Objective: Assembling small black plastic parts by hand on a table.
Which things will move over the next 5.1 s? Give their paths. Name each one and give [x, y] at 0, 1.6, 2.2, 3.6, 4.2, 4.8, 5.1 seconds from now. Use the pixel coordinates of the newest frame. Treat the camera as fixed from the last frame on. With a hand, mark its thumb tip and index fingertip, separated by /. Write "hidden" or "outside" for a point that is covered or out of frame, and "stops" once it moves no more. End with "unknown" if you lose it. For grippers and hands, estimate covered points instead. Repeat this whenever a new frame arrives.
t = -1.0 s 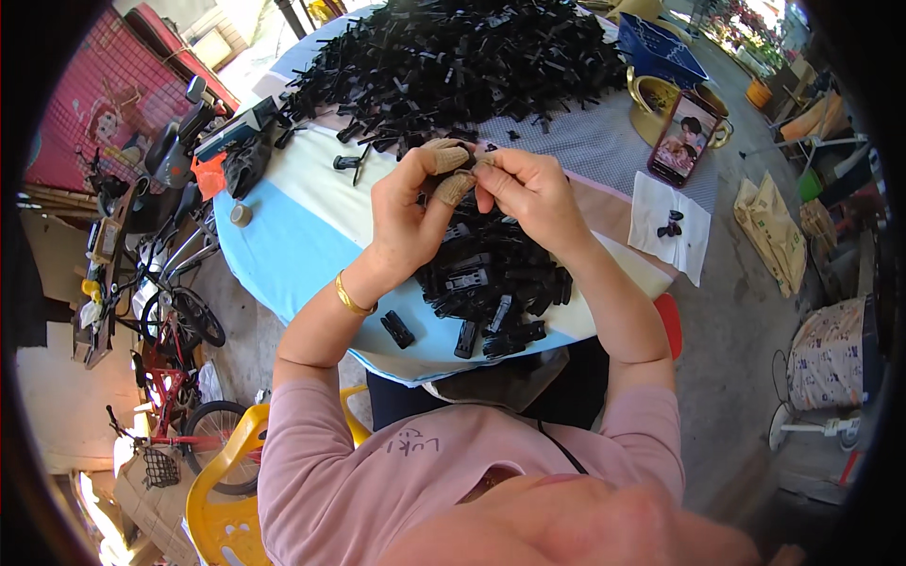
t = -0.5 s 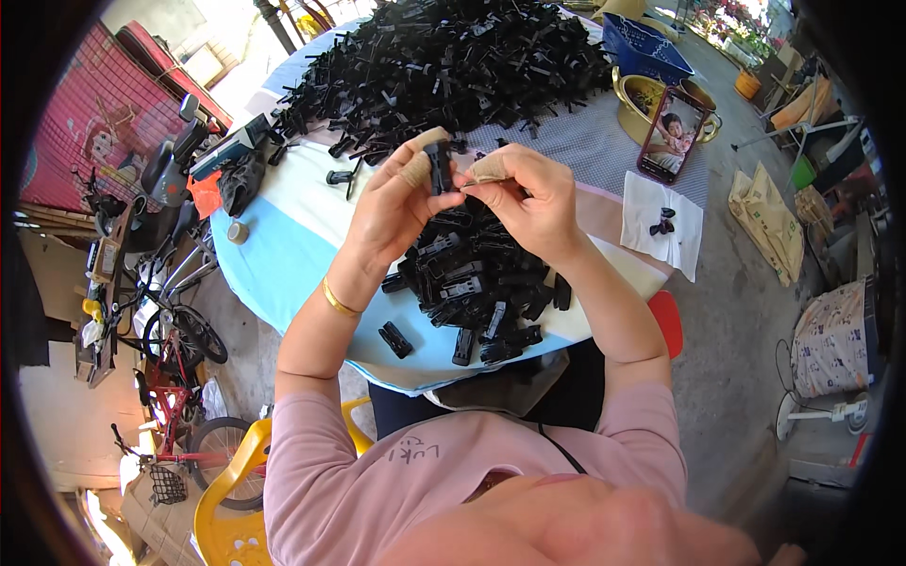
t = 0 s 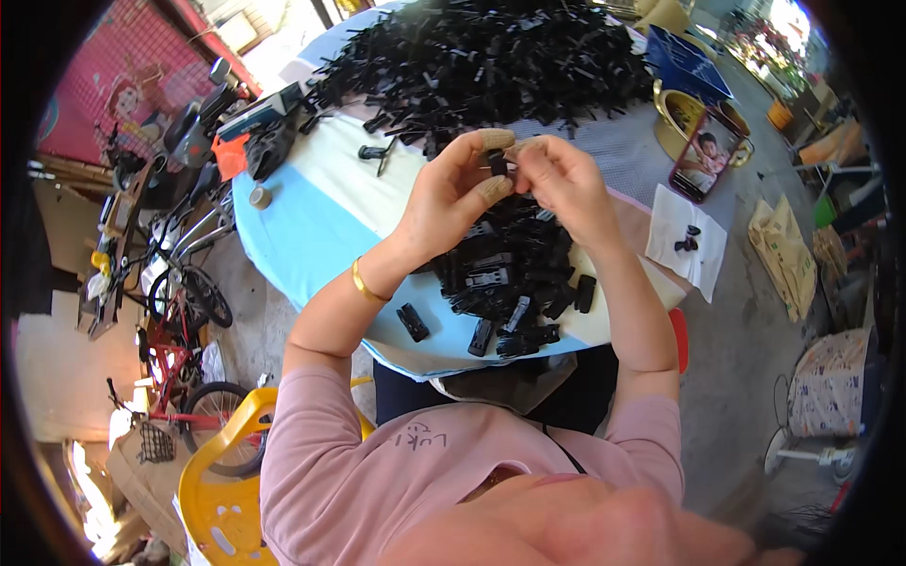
metal nail clipper: [514, 164] [641, 316] [528, 154] hidden [506, 168] [537, 173] [521, 167]
small black plastic part: [374, 153] [388, 150] [493, 158] [480, 161] [481, 172] [503, 192] [494, 153]
left hand: [502, 183]/[504, 137] [384, 155]/[380, 150] [464, 152]/[477, 153] [493, 180]/[499, 154] [496, 185]/[486, 124] [495, 195]/[503, 181] [494, 168]/[486, 160]
right hand: [520, 156]/[511, 160] [610, 435]/[616, 433] [512, 162]/[511, 137] [507, 173]/[495, 174] [497, 179]/[503, 164] [516, 185]/[506, 168] [519, 166]/[511, 155]

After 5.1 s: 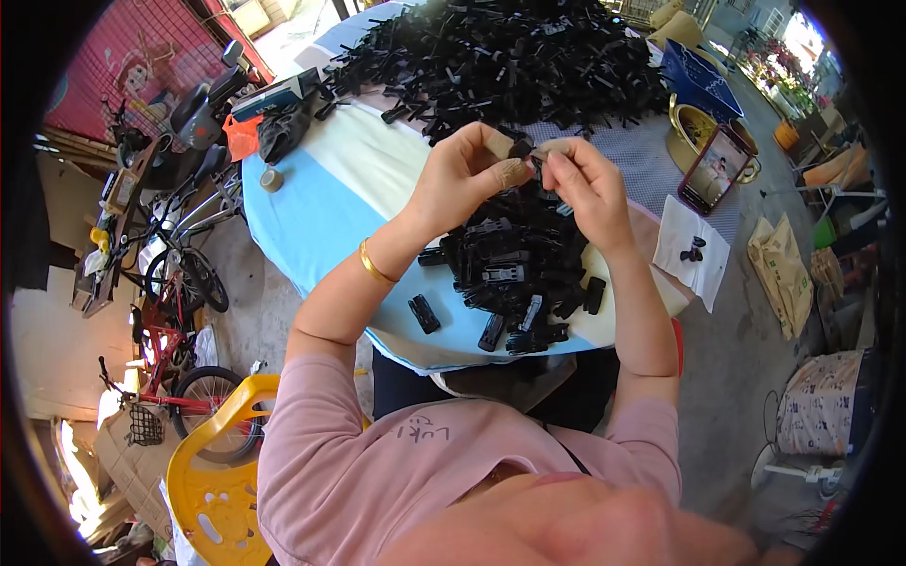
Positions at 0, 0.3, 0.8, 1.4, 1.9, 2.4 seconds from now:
metal nail clipper: [546, 167] [534, 165] [578, 192] [542, 164] [513, 165] [544, 165]
small black plastic part: hidden hidden hidden [465, 130] [506, 147] [525, 154]
left hand: [521, 166]/[513, 157] [523, 173]/[520, 143] [515, 169]/[509, 114] [471, 141]/[452, 129] [498, 145]/[503, 136] [530, 194]/[529, 129]
right hand: [545, 166]/[537, 155] [544, 166]/[536, 170] [573, 144]/[562, 147] [551, 144]/[550, 144] [521, 173]/[523, 157] [523, 170]/[533, 162]

